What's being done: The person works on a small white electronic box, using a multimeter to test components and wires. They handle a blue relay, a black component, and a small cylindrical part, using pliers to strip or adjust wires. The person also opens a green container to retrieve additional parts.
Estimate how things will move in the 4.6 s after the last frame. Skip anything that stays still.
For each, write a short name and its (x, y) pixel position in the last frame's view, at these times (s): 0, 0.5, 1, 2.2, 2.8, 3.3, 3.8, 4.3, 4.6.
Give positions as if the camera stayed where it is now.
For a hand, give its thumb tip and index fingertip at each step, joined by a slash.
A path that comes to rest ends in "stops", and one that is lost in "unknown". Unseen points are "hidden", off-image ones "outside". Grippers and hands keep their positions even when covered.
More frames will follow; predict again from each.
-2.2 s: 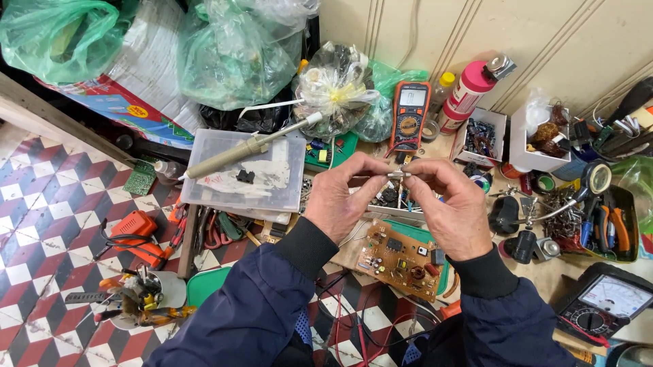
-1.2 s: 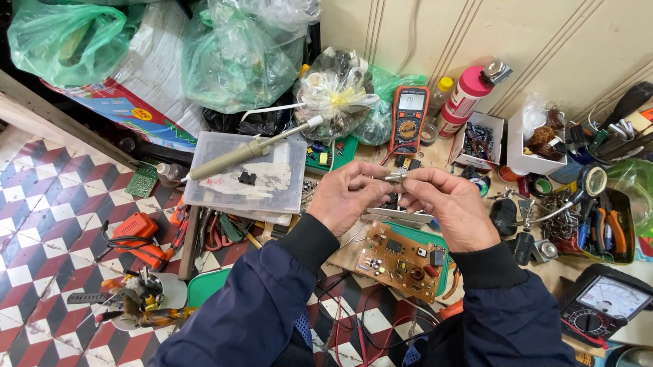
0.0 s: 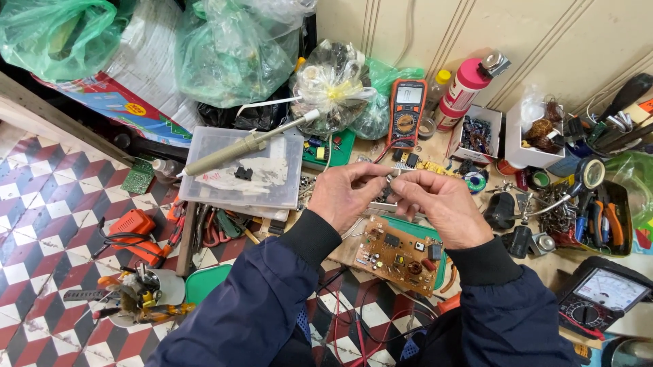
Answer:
left hand: (380, 183)/(391, 171) (397, 191)/(390, 168) (406, 188)/(395, 158) (405, 186)/(399, 159) (393, 184)/(392, 179) (381, 177)/(378, 173) (382, 176)/(379, 173) (388, 188)/(386, 164) (390, 185)/(393, 171)
right hand: (397, 183)/(393, 186) (407, 176)/(403, 177) (409, 172)/(401, 171) (410, 176)/(404, 175) (411, 183)/(407, 182) (419, 177)/(409, 176) (404, 185)/(403, 182) (411, 184)/(408, 186) (403, 186)/(399, 187)

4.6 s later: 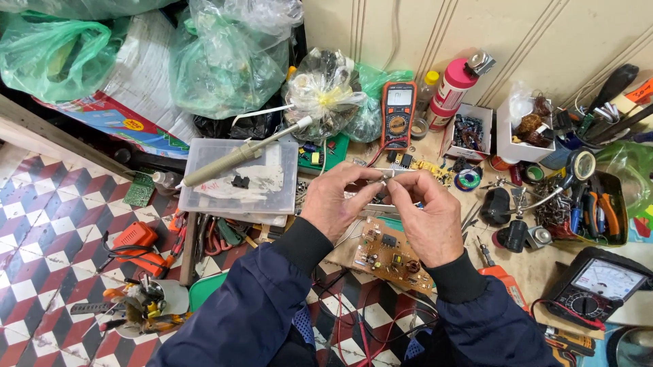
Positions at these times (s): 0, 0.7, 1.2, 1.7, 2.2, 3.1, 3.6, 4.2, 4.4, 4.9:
small cylindrical fuse with metal caps: (385, 179) (382, 180) (387, 181) (388, 184) (388, 187) (382, 184) (382, 188) (383, 192) (392, 199) (374, 196)
left hand: (380, 185)/(382, 171) (376, 184)/(384, 172) (381, 187)/(390, 177) (380, 187)/(391, 178) (379, 193)/(390, 185) (374, 190)/(383, 178) (374, 189)/(387, 178) (376, 195)/(385, 184) (386, 204)/(389, 195) (380, 197)/(387, 199)
right hand: (393, 186)/(389, 188) (385, 188)/(386, 182) (393, 187)/(390, 184) (394, 189)/(389, 187) (396, 195)/(391, 191) (396, 190)/(386, 185) (396, 194)/(387, 189) (394, 191)/(386, 198) (404, 198)/(396, 204) (399, 221)/(392, 207)

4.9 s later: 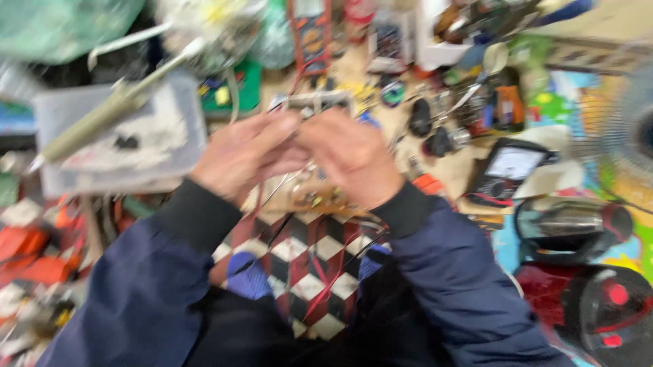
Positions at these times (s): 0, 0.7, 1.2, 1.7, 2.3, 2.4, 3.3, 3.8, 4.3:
small cylindrical fuse with metal caps: (280, 125) (251, 128) (257, 126) (264, 138) (247, 125) (250, 123) (257, 102) (244, 100) (233, 96)
orange-handled needle-nose pliers: (391, 178) (391, 178) (391, 178) (391, 178) (393, 150) (393, 150) (419, 90) (377, 97) (345, 120)
left hand: (288, 125)/(300, 125) (246, 141)/(252, 126) (246, 130)/(247, 121) (250, 132)/(250, 125) (237, 119)/(235, 113) (239, 117)/(238, 112) (234, 106)/(244, 93) (224, 105)/(233, 88) (216, 101)/(224, 76)
right hand: (315, 147)/(302, 133) (510, 232)/(506, 220) (456, 258)/(450, 252) (410, 197)/(409, 195) (385, 164)/(397, 169) (385, 165)/(397, 169) (417, 89)/(391, 74) (365, 118)/(347, 124) (337, 135)/(326, 148)

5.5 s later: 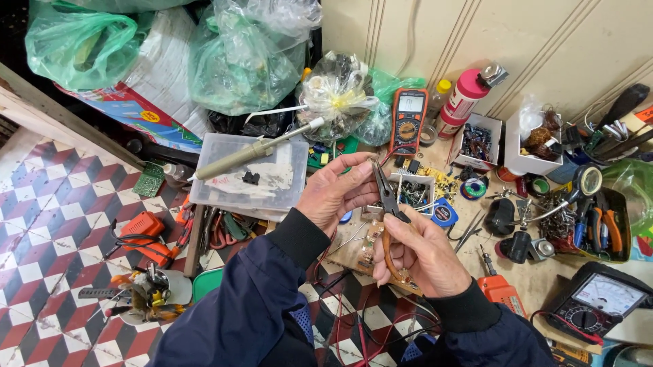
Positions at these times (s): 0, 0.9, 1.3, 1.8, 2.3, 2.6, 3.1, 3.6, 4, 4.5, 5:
small cylindrical fuse with metal caps: (372, 163) (372, 164) (370, 165) (366, 164) (366, 169) (368, 167) (371, 169) (379, 176) (376, 177) stops
orange-handled needle-nose pliers: (391, 209) (387, 207) (390, 213) (425, 196) (412, 201) (410, 198) (407, 200) (396, 209) stops
left hand: (364, 171)/(370, 159) (362, 171)/(370, 160) (361, 173)/(367, 158) (364, 165)/(362, 157) (363, 168)/(364, 161) (360, 169)/(363, 161) (370, 178)/(365, 164) (378, 185)/(377, 172) (377, 184)/(378, 174) (371, 179)/(377, 171) (363, 178)/(363, 174)
right hand: (394, 218)/(380, 222) (387, 218)/(376, 239) (394, 225)/(365, 228) (420, 204)/(399, 199) (406, 207)/(388, 203) (405, 208)/(386, 205) (401, 210)/(384, 207) (385, 217)/(374, 220) (387, 218)/(384, 243) (385, 221)/(383, 244) (396, 217)/(393, 209)

